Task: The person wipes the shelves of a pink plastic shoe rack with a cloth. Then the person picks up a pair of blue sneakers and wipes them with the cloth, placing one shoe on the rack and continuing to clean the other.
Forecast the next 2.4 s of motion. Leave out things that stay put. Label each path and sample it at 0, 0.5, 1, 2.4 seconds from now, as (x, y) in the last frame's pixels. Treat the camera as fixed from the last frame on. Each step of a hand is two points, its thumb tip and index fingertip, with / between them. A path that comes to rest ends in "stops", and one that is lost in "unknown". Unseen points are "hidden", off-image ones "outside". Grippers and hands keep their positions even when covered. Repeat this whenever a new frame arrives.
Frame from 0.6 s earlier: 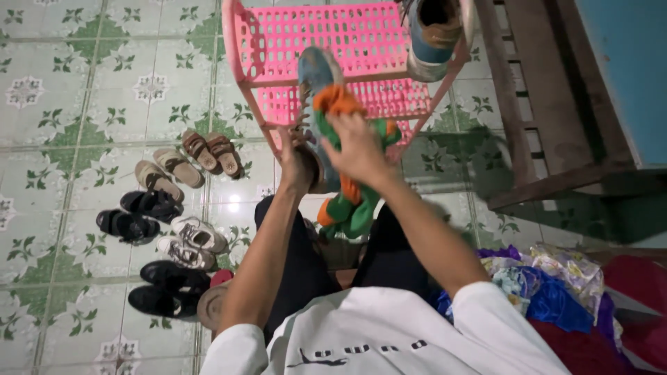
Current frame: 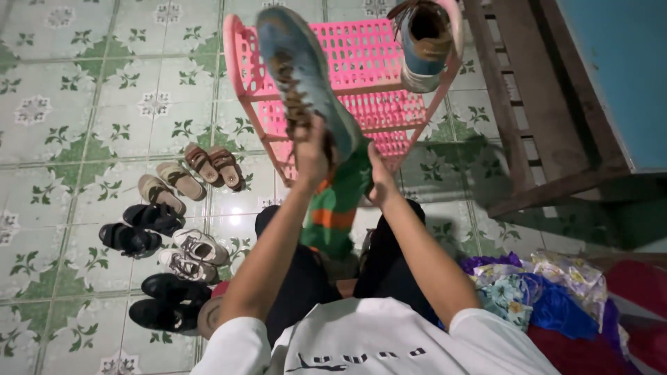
blue sneaker with brown laces: (306, 89) (380, 75) (413, 70) (420, 71)
green and orange cloth: (336, 203) (360, 214) (390, 186) (361, 180)
left hand: (316, 120)/(321, 121) (399, 161)/(390, 106) (428, 112)/(433, 84) (312, 183)/(309, 185)
right hand: (366, 149)/(356, 148) (400, 137)/(381, 132) (425, 131)/(407, 133) (359, 150)/(357, 147)

